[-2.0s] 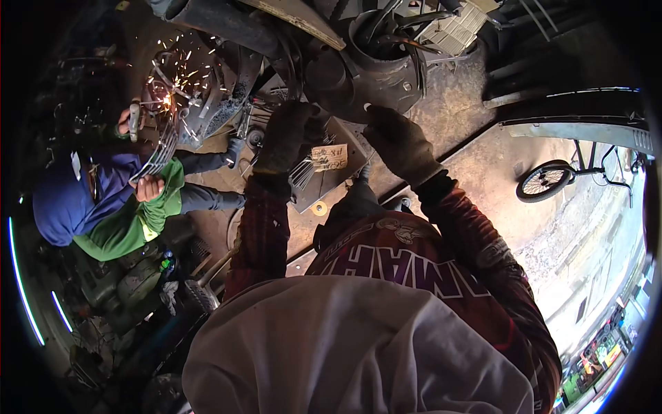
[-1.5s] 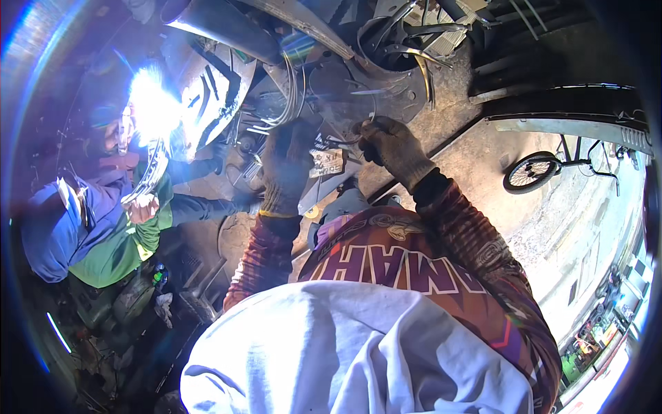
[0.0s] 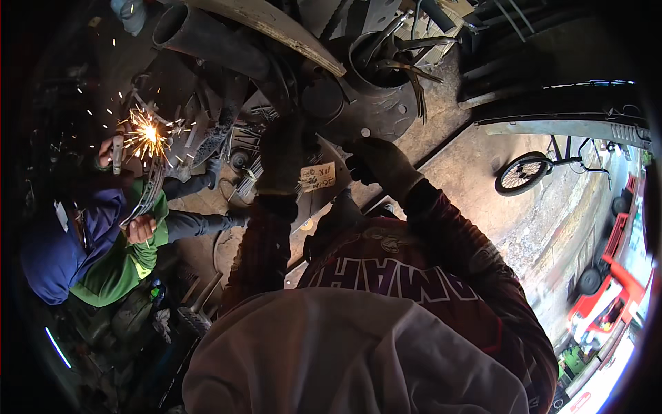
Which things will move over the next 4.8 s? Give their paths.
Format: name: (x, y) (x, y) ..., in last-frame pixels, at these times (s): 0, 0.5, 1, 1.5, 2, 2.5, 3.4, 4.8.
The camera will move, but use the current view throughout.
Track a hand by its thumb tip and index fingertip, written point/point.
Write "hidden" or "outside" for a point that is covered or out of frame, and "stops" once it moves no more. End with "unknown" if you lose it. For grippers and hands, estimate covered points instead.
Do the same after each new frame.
thin curved metal rod: (333, 144) (337, 146) (322, 138) (312, 134) (318, 134) (320, 132) (311, 129) hidden
left hand: (310, 126)/(307, 116) (322, 129)/(317, 122) (300, 119)/(315, 131) (298, 140)/(305, 137) (303, 126)/(307, 128) (312, 130)/(306, 122) (305, 121)/(291, 106) (284, 116)/(289, 99)
right hand: (353, 156)/(344, 148) (351, 148)/(345, 137) (318, 130)/(326, 78) (323, 128)/(327, 79) (318, 128)/(327, 77) (315, 126)/(318, 76) (312, 123)/(321, 77) (309, 121)/(316, 85)

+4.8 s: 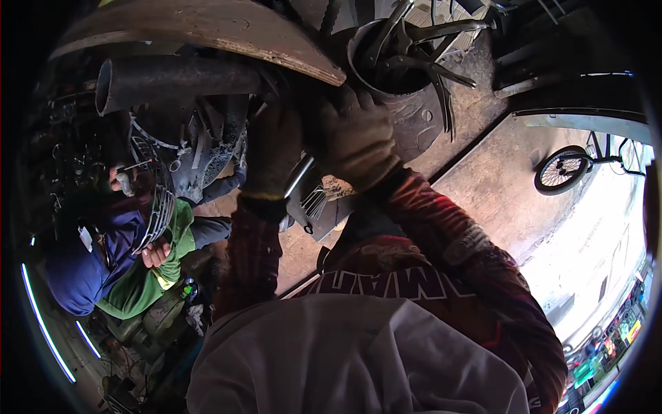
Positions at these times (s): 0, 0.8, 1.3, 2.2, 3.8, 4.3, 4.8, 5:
thin curved metal rod: hidden (345, 129) (382, 142) (477, 186) (375, 164) (351, 148) (339, 142) (340, 143)
left hand: (293, 127)/(296, 109) (307, 126)/(307, 118) (349, 153)/(348, 134) (423, 223)/(433, 208) (332, 125)/(325, 106) (344, 148)/(338, 125) (324, 126)/(335, 136) (325, 130)/(334, 136)
right hand: (317, 136)/(320, 93) (385, 176)/(404, 125) (400, 186)/(412, 147) (465, 202)/(436, 201) (417, 194)/(406, 185) (360, 148)/(368, 103) (343, 140)/(344, 82) (343, 138)/(340, 79)

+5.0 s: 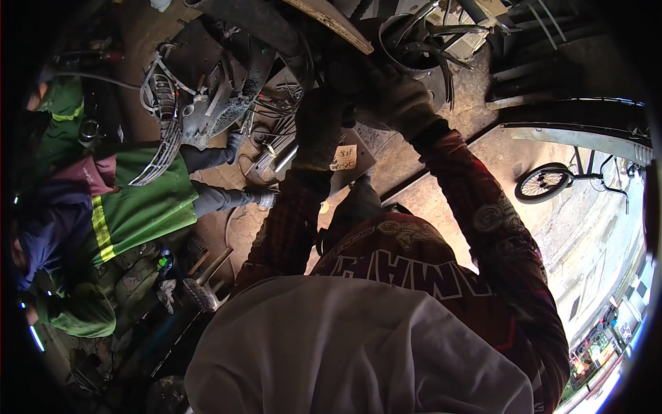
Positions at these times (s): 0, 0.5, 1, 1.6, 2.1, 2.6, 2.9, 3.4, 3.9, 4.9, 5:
left hand: (345, 90)/(349, 100) (345, 89)/(345, 96) (339, 89)/(341, 91) (344, 109)/(343, 101) (333, 95)/(340, 107) (332, 94)/(343, 108) (335, 92)/(342, 107) (332, 107)/(329, 101) (352, 115)/(345, 105) (337, 110)/(338, 104) (339, 111)/(337, 107)
right hand: (356, 104)/(364, 54) (356, 106)/(360, 56) (355, 104)/(362, 52) (357, 105)/(362, 54) (354, 102)/(353, 62) (348, 107)/(352, 61) (353, 106)/(354, 61) (347, 105)/(350, 60) (351, 106)/(352, 60) (352, 100)/(352, 69) (353, 101)/(352, 71)

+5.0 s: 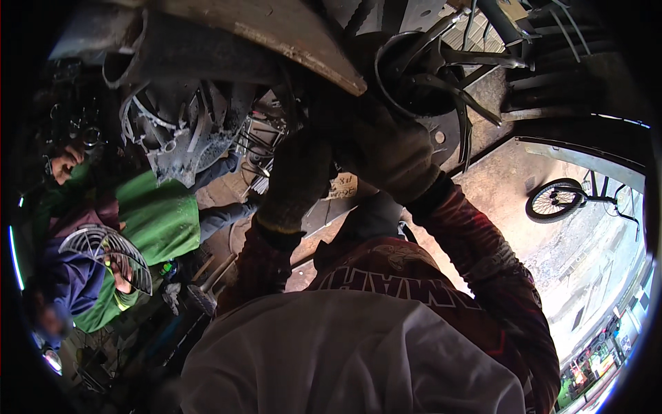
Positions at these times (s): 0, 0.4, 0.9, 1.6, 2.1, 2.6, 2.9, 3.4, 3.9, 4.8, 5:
thin curved metal rod: hidden hidden hidden hidden hidden hidden hidden (341, 152) (374, 174) (403, 232) (415, 241)
left hand: (329, 153)/(328, 147) (311, 147)/(321, 153) (322, 145)/(318, 140) (330, 162)/(324, 144) (342, 155)/(327, 142) (342, 148)/(326, 142) (343, 148)/(324, 139) (338, 135)/(328, 132) (327, 125)/(329, 136) (349, 192)/(353, 203) (354, 201)/(362, 200)
right hand: (344, 149)/(340, 112) (342, 152)/(342, 109) (342, 153)/(343, 100) (343, 149)/(348, 100) (339, 152)/(344, 104) (340, 149)/(347, 106) (350, 143)/(350, 108) (356, 156)/(373, 100) (428, 220)/(455, 189) (432, 245)/(449, 188) (451, 238)/(443, 193)

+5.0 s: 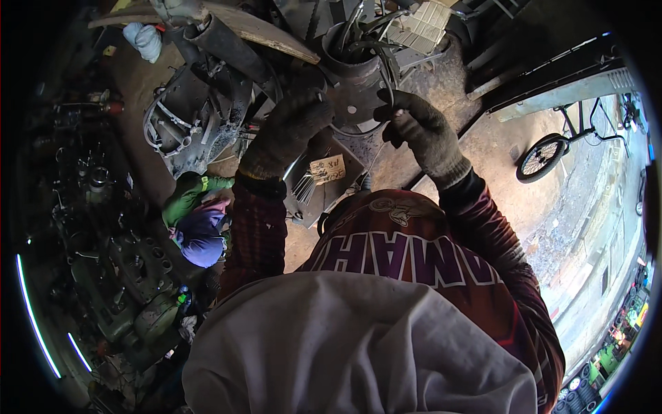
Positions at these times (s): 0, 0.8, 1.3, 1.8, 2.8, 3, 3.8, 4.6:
thin curved metal rod: (372, 129) (391, 132) (398, 127) (395, 119) (405, 131) (389, 127) (342, 129) (329, 112)
left hand: (318, 99)/(329, 112) (336, 113)/(342, 113) (338, 116)/(348, 106) (347, 118)/(357, 109) (351, 117)/(366, 118) (358, 123)/(363, 120) (311, 117)/(317, 116) (297, 93)/(303, 97)
right hand: (394, 113)/(381, 95) (443, 110)/(404, 92) (445, 115)/(408, 93) (408, 127)/(388, 107) (410, 124)/(396, 117) (393, 132)/(392, 113) (343, 140)/(336, 130) (331, 125)/(328, 117)

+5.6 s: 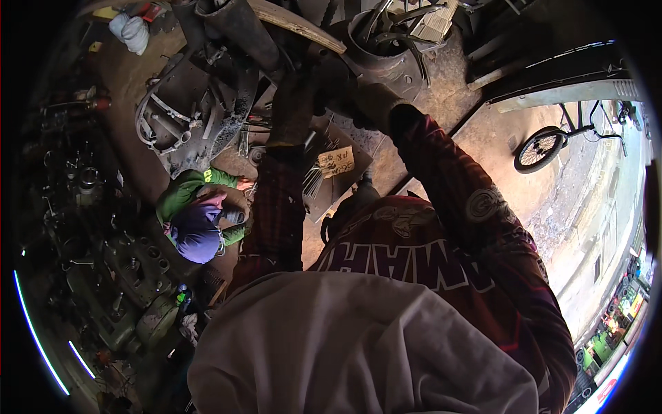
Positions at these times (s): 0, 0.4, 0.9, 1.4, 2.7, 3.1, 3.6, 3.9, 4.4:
thin curved metal rod: (345, 107) (343, 107) (342, 108) (340, 108) (350, 127) (343, 108) (343, 109) (344, 111) (377, 118)
left hand: (317, 74)/(318, 76) (313, 90)/(311, 81) (323, 95)/(309, 81) (316, 100)/(309, 87) (319, 106)/(323, 111) (311, 87)/(315, 91) (325, 98)/(317, 97) (322, 101)/(318, 101) (323, 98)/(327, 94)
right hand: (350, 116)/(347, 98) (353, 118)/(352, 98) (343, 111)/(350, 102) (349, 112)/(348, 106) (359, 125)/(356, 126) (349, 103)/(356, 106) (346, 98)/(356, 101) (343, 98)/(352, 98) (401, 121)/(390, 101)

